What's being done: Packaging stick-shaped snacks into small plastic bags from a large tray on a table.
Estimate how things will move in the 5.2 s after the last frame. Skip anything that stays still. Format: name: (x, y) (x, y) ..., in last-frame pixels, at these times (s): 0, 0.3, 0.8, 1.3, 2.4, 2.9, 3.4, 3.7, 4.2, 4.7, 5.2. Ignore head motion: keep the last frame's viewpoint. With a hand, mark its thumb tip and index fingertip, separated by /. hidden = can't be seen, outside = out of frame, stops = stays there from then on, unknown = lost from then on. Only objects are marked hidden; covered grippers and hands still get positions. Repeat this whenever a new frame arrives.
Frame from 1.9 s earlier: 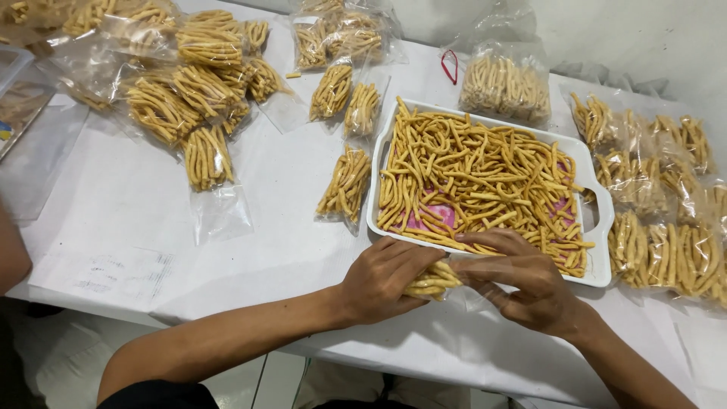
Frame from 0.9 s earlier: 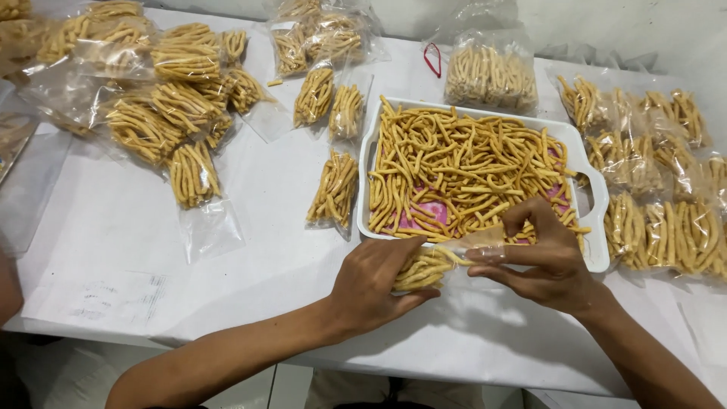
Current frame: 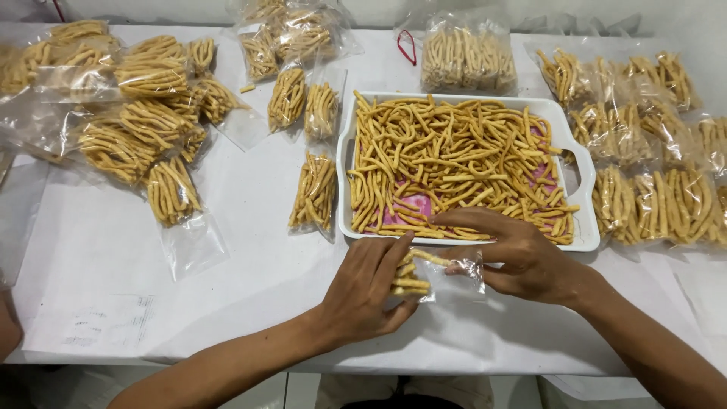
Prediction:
small clear plastic bag of snack sticks: (423, 277) (421, 285) (416, 284) (407, 287) (391, 264) (398, 259) (391, 254) (393, 253) (398, 261) (399, 262) (406, 262)
left hand: (419, 291)/(410, 236) (422, 288)/(417, 263) (418, 284)/(414, 253) (415, 300)/(407, 262) (404, 269)/(386, 237) (407, 264)/(394, 230) (404, 264)/(385, 230) (408, 260)/(386, 224) (408, 265)/(392, 234) (404, 264)/(384, 233) (413, 264)/(406, 235)
right hand: (469, 254)/(436, 253) (453, 285)/(440, 268) (445, 284)/(453, 280) (420, 288)/(421, 275) (485, 301)/(425, 269) (448, 294)/(446, 271) (433, 274)/(409, 265) (434, 266)/(410, 254) (427, 267)/(408, 274) (435, 277)/(418, 286) (449, 272)/(432, 277)

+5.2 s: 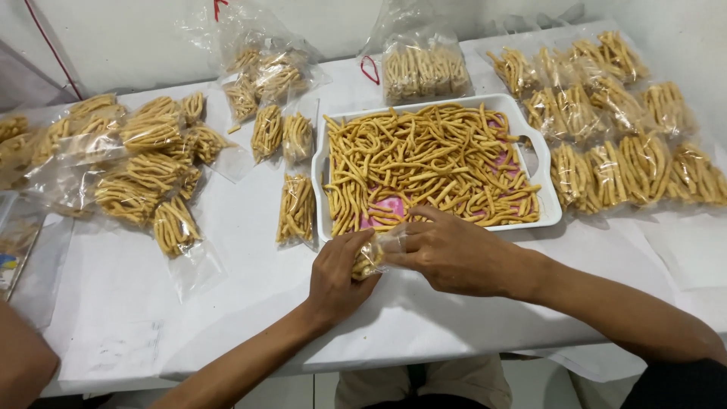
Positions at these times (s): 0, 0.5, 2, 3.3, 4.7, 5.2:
small clear plastic bag of snack sticks: (373, 254) (390, 261) (382, 257) (380, 223) (377, 257) (375, 256)
left hand: (385, 258)/(371, 231) (388, 269)/(382, 242) (382, 268)/(374, 239) (379, 245)/(371, 208) (386, 266)/(376, 237) (390, 274)/(380, 229)
right hand: (408, 257)/(395, 264) (449, 168)/(442, 160) (439, 178)/(453, 188) (429, 194)/(413, 178) (385, 256)/(376, 246) (387, 239)/(387, 234)

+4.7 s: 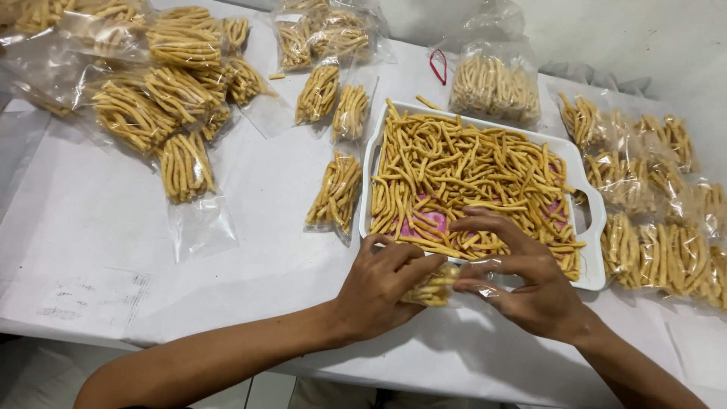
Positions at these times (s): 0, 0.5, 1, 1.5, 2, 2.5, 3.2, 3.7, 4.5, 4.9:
small clear plastic bag of snack sticks: (441, 284) (438, 282) (433, 274) (436, 281) (432, 281) (441, 290) (446, 300) (441, 291) (445, 272) (444, 292)
left hand: (440, 294)/(441, 259) (447, 305)/(450, 253) (447, 299)/(440, 239) (447, 307)/(440, 252) (440, 303)/(438, 250) (442, 313)/(440, 271) (438, 317)/(445, 280) (435, 312)/(438, 270) (452, 299)/(440, 256) (454, 322)/(444, 271)
right hand: (457, 288)/(451, 274) (461, 268)/(464, 263) (498, 275)/(461, 258) (464, 299)/(439, 281) (459, 302)/(433, 285) (540, 264)/(508, 263) (491, 217)/(485, 208) (509, 218)/(505, 211) (508, 282)/(507, 285) (483, 244)/(485, 208)

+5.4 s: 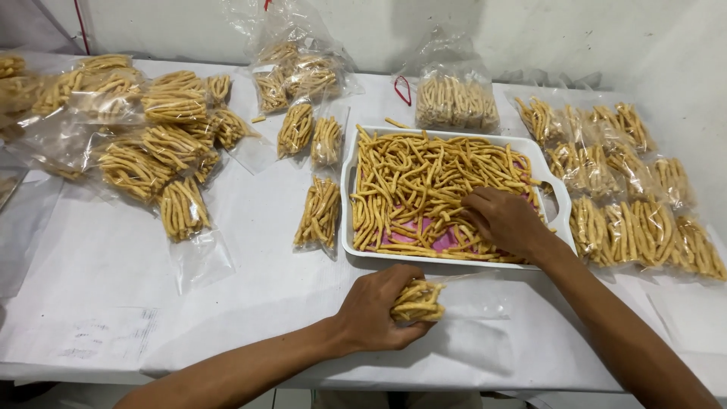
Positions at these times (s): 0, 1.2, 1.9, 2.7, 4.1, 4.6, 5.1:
small clear plastic bag of snack sticks: (427, 301) (410, 259) (411, 264) (414, 288) (412, 277) (413, 286) (411, 277)
curved yellow snack stick: hidden (482, 220) (432, 236) hidden (420, 253) (408, 269) hidden
left hand: (430, 321)/(423, 279) (421, 284)/(402, 252) (423, 289)/(406, 239) (426, 315)/(419, 261) (426, 304)/(403, 258) (427, 309)/(408, 263) (425, 301)/(410, 258)
right hand: (462, 214)/(462, 206) (519, 214)/(514, 213) (471, 246)/(466, 234) (453, 275)/(446, 271) (455, 253)/(448, 245) (446, 263)/(436, 265) (441, 262)/(430, 249)

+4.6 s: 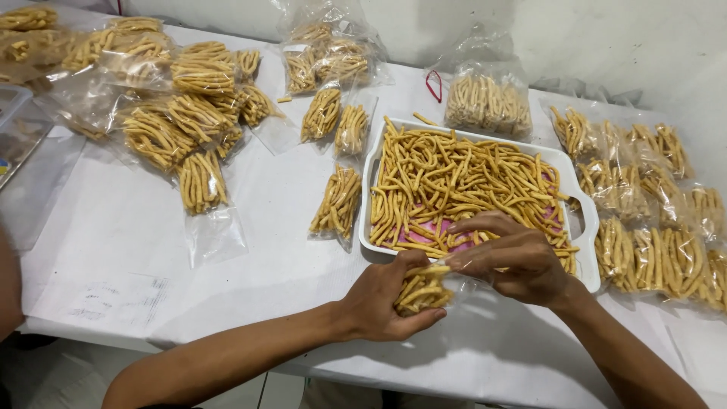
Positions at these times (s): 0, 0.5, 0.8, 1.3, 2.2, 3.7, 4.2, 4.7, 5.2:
small clear plastic bag of snack sticks: (429, 289) (428, 279) (426, 272) (421, 277) (421, 276) (403, 241) (428, 261) (310, 159) (299, 179)
yellow snack stick: hidden (506, 260) (512, 252) (486, 268) (496, 270) hidden hidden hidden hidden
left hand: (441, 314)/(426, 264) (441, 305)/(430, 259) (436, 296)/(428, 252) (438, 303)/(433, 263) (433, 296)/(429, 248) (432, 272)/(423, 247) (436, 309)/(418, 253) (318, 164)/(293, 149) (304, 170)/(286, 160)
right hand: (468, 269)/(457, 270) (462, 267)/(452, 252) (486, 253)/(453, 246) (452, 266)/(439, 261) (462, 276)/(457, 275) (517, 232)/(525, 202) (513, 231)/(526, 207) (514, 228)/(534, 225) (520, 220)/(528, 212)

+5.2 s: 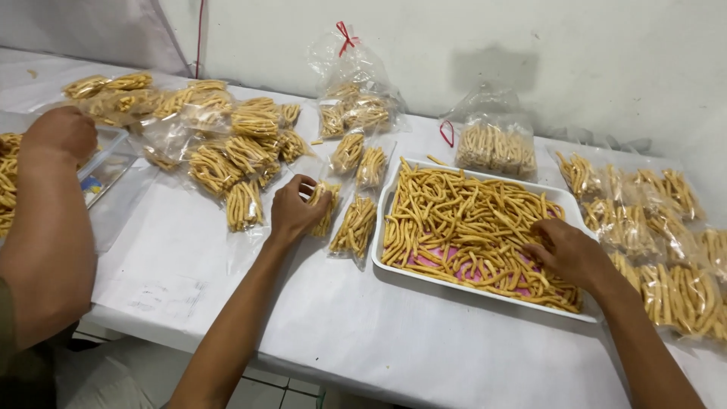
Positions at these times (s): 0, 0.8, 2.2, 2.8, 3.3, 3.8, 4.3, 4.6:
empty clear plastic bag: hidden hidden hidden hidden hidden hidden (560, 317) (450, 275)
left hand: (330, 193)/(316, 186) (357, 222)/(356, 182) (370, 213)/(355, 219) (372, 215)/(354, 222) (377, 223)/(356, 225) (394, 247)/(392, 214) (463, 324)/(471, 241) (463, 290)/(459, 300)
right hand: (525, 247)/(534, 241) (521, 248)/(525, 234) (680, 390)/(716, 378) (697, 372)/outside (686, 370)/outside unknown

